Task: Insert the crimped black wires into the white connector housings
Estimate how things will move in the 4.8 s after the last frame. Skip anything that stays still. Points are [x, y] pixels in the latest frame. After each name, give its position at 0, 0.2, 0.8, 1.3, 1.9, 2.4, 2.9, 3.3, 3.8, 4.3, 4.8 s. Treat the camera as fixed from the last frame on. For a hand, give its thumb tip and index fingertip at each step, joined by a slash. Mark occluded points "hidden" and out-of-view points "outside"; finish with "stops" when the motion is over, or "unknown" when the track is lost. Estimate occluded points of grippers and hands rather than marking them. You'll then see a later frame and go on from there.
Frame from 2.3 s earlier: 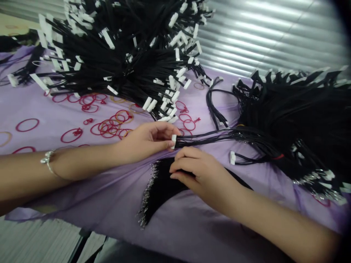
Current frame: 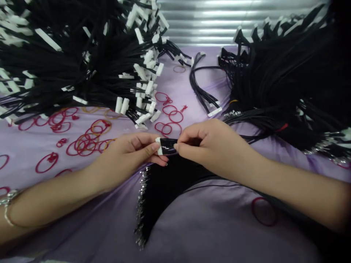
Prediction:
black wire harness with white connector: [219, 123] [220, 121] [217, 125] [216, 129] [212, 124] [205, 128] [202, 126] [198, 126] [199, 126] [197, 127] [197, 128]
single crimped black wire: [250, 175] [248, 173] [239, 168] [239, 164] [227, 154] hidden hidden hidden hidden hidden hidden
single crimped black wire: hidden hidden hidden hidden hidden [230, 189] [243, 177] [235, 167] [236, 167] [234, 167] [233, 169]
left hand: [167, 145]/[170, 152] [167, 146]/[172, 153] [166, 147]/[171, 152] [168, 149]/[170, 154] [158, 133]/[158, 136] [158, 135]/[160, 136] [159, 136]/[160, 137] [159, 137]/[161, 139] stops
right hand: [180, 146]/[184, 158] [179, 147]/[184, 159] [174, 149]/[177, 157] [170, 148]/[173, 156] [159, 177]/[162, 174] [157, 185]/[153, 191] [172, 151]/[175, 160] [174, 143]/[178, 154] [175, 143]/[178, 152] [173, 145]/[176, 154] [174, 147]/[175, 155]

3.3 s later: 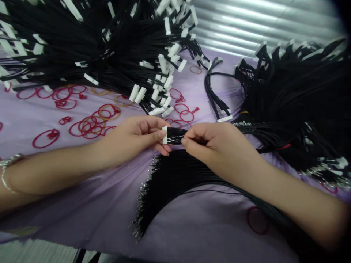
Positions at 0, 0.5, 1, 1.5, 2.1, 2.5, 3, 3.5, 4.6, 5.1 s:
black wire harness with white connector: [214, 130] [215, 130] [213, 130] [214, 131] [214, 133] [213, 133] [216, 130] [213, 133] outside [327, 126]
single crimped black wire: [247, 175] [247, 175] [245, 175] [244, 176] [245, 177] [243, 177] [241, 170] [257, 164] hidden hidden
left hand: [173, 134]/[174, 135] [171, 134]/[175, 137] [170, 134]/[175, 138] [171, 135]/[174, 136] [172, 138]/[176, 139] [172, 138]/[176, 138] [174, 139]/[176, 139] [171, 129]/[170, 131] [178, 207]/[208, 182] [179, 205]/[205, 175]
right hand: [187, 142]/[188, 153] [187, 142]/[188, 152] [184, 144]/[185, 153] [186, 146]/[185, 154] [185, 145]/[187, 154] [183, 145]/[185, 156] [179, 144]/[179, 153] [209, 150]/[204, 153] outside outside

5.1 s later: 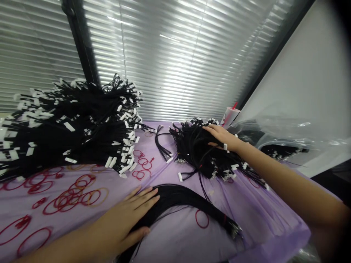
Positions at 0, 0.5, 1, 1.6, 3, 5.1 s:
banded bundle of crimped black wires: [170, 196] [170, 195] [168, 188] [162, 194] [163, 200] [163, 200]
left hand: [149, 229]/[162, 200] [148, 228]/[161, 200] [147, 226]/[160, 197] [144, 208]/[153, 192] [95, 128]/[85, 119] unknown
right hand: [208, 143]/[203, 129] [226, 154]/[220, 144] [182, 113]/[185, 116] [168, 148]/[167, 137] [154, 191]/[151, 188] [164, 150]/[167, 154]

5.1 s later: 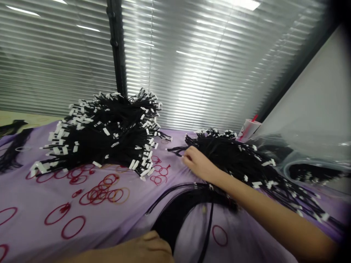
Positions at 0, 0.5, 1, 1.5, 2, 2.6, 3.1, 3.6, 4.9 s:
black wire harness with white connector: [189, 151] [178, 150] [189, 222] [180, 181] [177, 172] [180, 174] [179, 178] [176, 180] [177, 181]
right hand: [182, 157]/[186, 162] [188, 106]/[190, 111] [196, 225]/[203, 235] [182, 192]/[174, 184] [163, 211]/[162, 205] [161, 204]/[160, 206] [162, 198]/[165, 206] [164, 200]/[166, 206] [163, 202]/[164, 208]

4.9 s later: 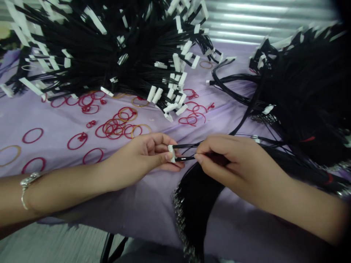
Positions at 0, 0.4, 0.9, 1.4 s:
single crimped black wire: [258, 155] [259, 153] [259, 154] [254, 144]
right hand: [200, 158]/[202, 166] [196, 157]/[195, 162] [191, 152]/[191, 159] [187, 157]/[185, 160]

